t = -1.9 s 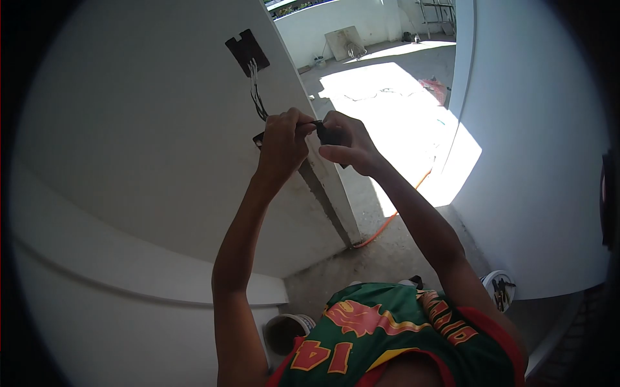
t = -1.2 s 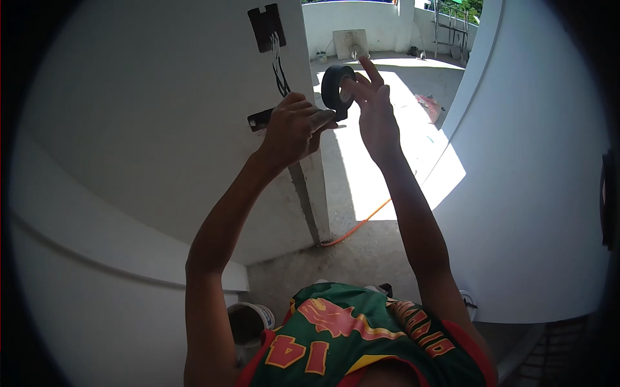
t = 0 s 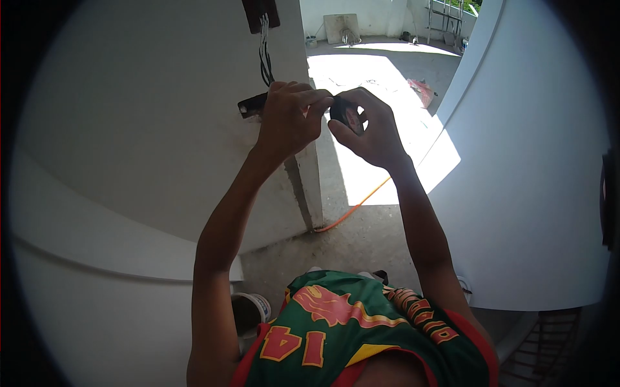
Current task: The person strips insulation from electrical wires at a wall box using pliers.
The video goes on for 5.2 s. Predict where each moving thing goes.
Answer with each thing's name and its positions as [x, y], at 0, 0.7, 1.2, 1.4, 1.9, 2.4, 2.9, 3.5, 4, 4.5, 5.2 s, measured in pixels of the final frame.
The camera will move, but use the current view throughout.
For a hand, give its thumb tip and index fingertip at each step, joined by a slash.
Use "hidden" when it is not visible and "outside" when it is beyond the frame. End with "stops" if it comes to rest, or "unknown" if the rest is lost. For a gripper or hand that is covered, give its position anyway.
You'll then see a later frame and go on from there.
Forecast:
black electrical tape roll: [345, 116] [339, 87] [474, 168] [439, 155] [486, 215] [499, 239] [484, 265] [473, 280] hidden hidden hidden
bundle of black and white wires: [265, 62] [272, 60] [285, 64] [279, 54] hidden hidden hidden [239, 48] [281, 27] [271, 10] [337, 7]
left hand: [328, 100]/[327, 99] [319, 107]/[322, 101] [308, 92]/[311, 79] [303, 84]/[305, 77] [300, 71]/[301, 60] [284, 33]/[286, 43] unknown
right hand: [331, 125]/[338, 100] [361, 127]/[328, 88] [327, 124]/[329, 86] [319, 116]/[322, 91] [319, 102]/[315, 93] [428, 220]/[431, 208] unknown

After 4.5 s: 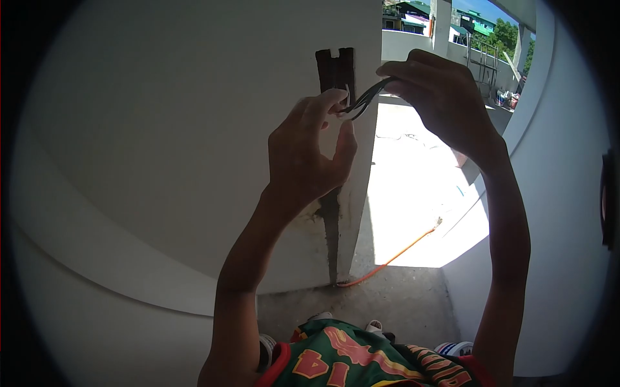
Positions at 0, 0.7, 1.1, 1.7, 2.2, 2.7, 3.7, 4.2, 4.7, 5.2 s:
bundle of black and white wires: [364, 99] [433, 104] [424, 111] [437, 78] [428, 74] [428, 76] [420, 69] [414, 83] [421, 63] [372, 68]
left hand: [343, 124]/[344, 96] [344, 230]/[344, 217] [364, 271]/[356, 264] [385, 229]/[374, 227] [400, 166]/[385, 153] [343, 114]/[319, 87] [414, 167]/[395, 157] [386, 354]/[376, 361] [406, 130]/[390, 124] [359, 89]/[356, 88]
right hand: [387, 92]/[385, 76] [462, 109]/[465, 96] [457, 102]/[461, 92] [447, 75]/[440, 67] [439, 71]/[432, 65] [441, 69]/[432, 65] [437, 55]/[431, 48] [438, 63]/[425, 49] [436, 52]/[433, 40] [399, 70]/[394, 61]

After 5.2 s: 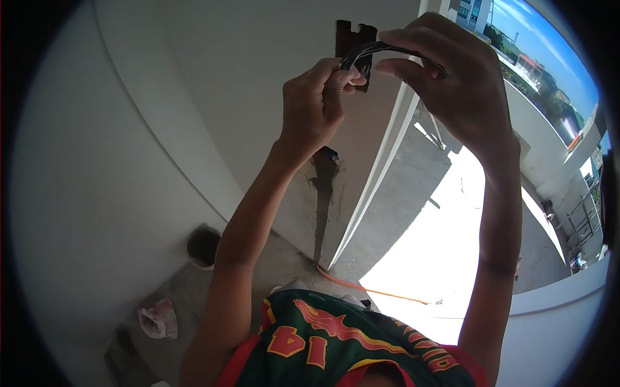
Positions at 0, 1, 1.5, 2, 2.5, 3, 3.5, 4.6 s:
bundle of black and white wires: [366, 50] [344, 57] [346, 62] [346, 61] [344, 63] [345, 64] [338, 111] [337, 72]
left hand: [349, 69]/[354, 70] [337, 46]/[332, 40] [353, 110]/[360, 83] [354, 126]/[347, 124] [335, 42]/[336, 30] [340, 47]/[338, 34] [350, 40]/[350, 38] [340, 76]/[342, 83]
right hand: [394, 62]/[383, 45] [360, 45]/[370, 56] [361, 42]/[376, 44] [364, 52]/[377, 54] [362, 53]/[373, 46] [360, 63]/[371, 61] [359, 65]/[369, 69] [350, 76]/[364, 68]

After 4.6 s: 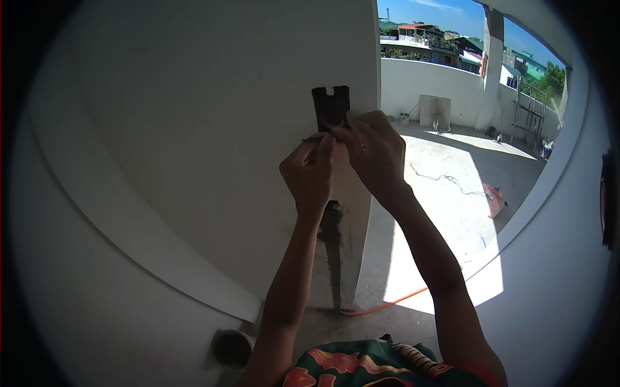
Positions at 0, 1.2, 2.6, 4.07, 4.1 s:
bundle of black and white wires: [327, 134] [336, 113] hidden hidden hidden
left hand: [332, 136]/[331, 141] [333, 117]/[323, 108] [301, 125]/[268, 141] [316, 135]/[307, 127] [320, 137]/[312, 126]
right hand: [341, 133]/[350, 122] [339, 134]/[346, 137] [426, 239]/[426, 240] [426, 245]/[425, 246] [426, 245]/[425, 246]

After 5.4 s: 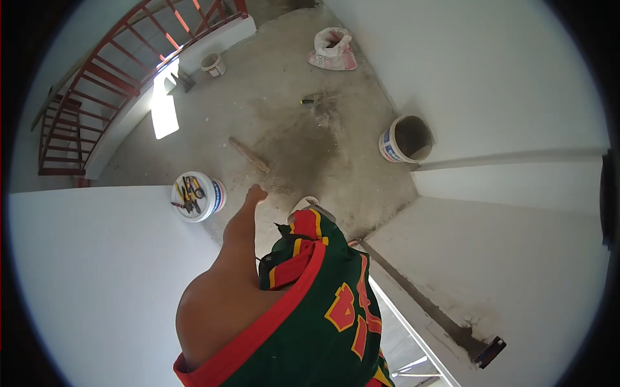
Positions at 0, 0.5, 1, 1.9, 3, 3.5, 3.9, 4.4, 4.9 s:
black electrical tape roll: [200, 193] [200, 193] [200, 193] [200, 193] [200, 193] [200, 194] [190, 190] [192, 189] [188, 199]
combination pliers and screwdriver bunch: [191, 193] [191, 193] [191, 193] [187, 198] [190, 219] [186, 216] stops
left hand: [264, 193]/[259, 190] [258, 153]/[258, 154] [225, 210]/[227, 210] [198, 196]/[200, 195] [184, 218]/[186, 216] [180, 214]/[183, 211] [183, 211]/[185, 209] stops
right hand: [360, 292]/[358, 293] [389, 175]/[388, 178] [294, 77]/[298, 78] [188, 187]/[184, 189] [189, 185]/[188, 186] [196, 191]/[193, 192] [187, 194]/[185, 190] [187, 195]/[185, 194] [180, 205]/[181, 200]

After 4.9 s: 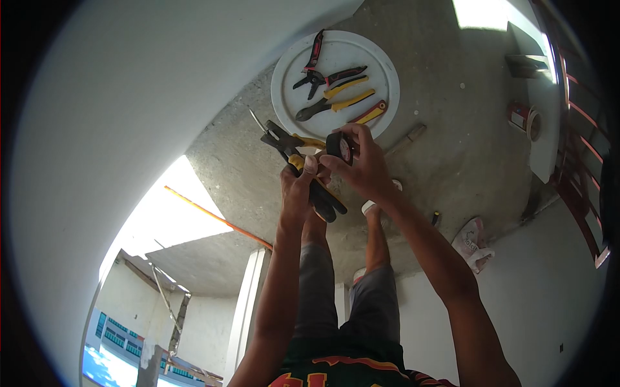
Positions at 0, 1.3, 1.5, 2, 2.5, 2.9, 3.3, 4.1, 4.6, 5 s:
black electrical tape roll: [339, 149] [287, 187] [285, 189] [282, 194] [284, 194] [322, 221] [384, 278] [510, 293] [549, 275] [530, 300]
combination pliers and screwdriver bunch: [297, 161] [271, 189] [269, 190] [265, 193] [275, 196] [355, 252] [428, 336] [535, 353] hidden [563, 339]
yellow-handled cutting pliers: [328, 102] [321, 99] [319, 96] [314, 87] [349, 103] [465, 237] [469, 304] [468, 319] [533, 318] [544, 322]
red and black wire stripper: [316, 75] [316, 75] [316, 75] [319, 70] [353, 96] [460, 229] [465, 299] [461, 315] [520, 315] [535, 317]
yellow utility knife: [370, 114] [338, 98] [331, 97] [331, 83] [374, 106] [475, 250] [473, 312] [469, 332] [530, 336] [545, 336]
left hand: [311, 154]/[323, 163] [277, 190]/[271, 190] [276, 191]/[270, 193] [273, 196]/[268, 196] [278, 196]/[271, 195] [333, 230]/[326, 219] [411, 301]/[404, 287] [523, 321]/[525, 312] [564, 289]/[555, 287] [550, 310]/[537, 299]
right hand: [326, 159]/[340, 133] [345, 95]/[342, 84] [339, 100]/[340, 90] [327, 70]/[324, 56] [367, 112]/[379, 106] [461, 250]/[465, 248] [462, 312]/[461, 311] [458, 328]/[456, 326] [517, 330]/[515, 327] [530, 331]/[529, 327]

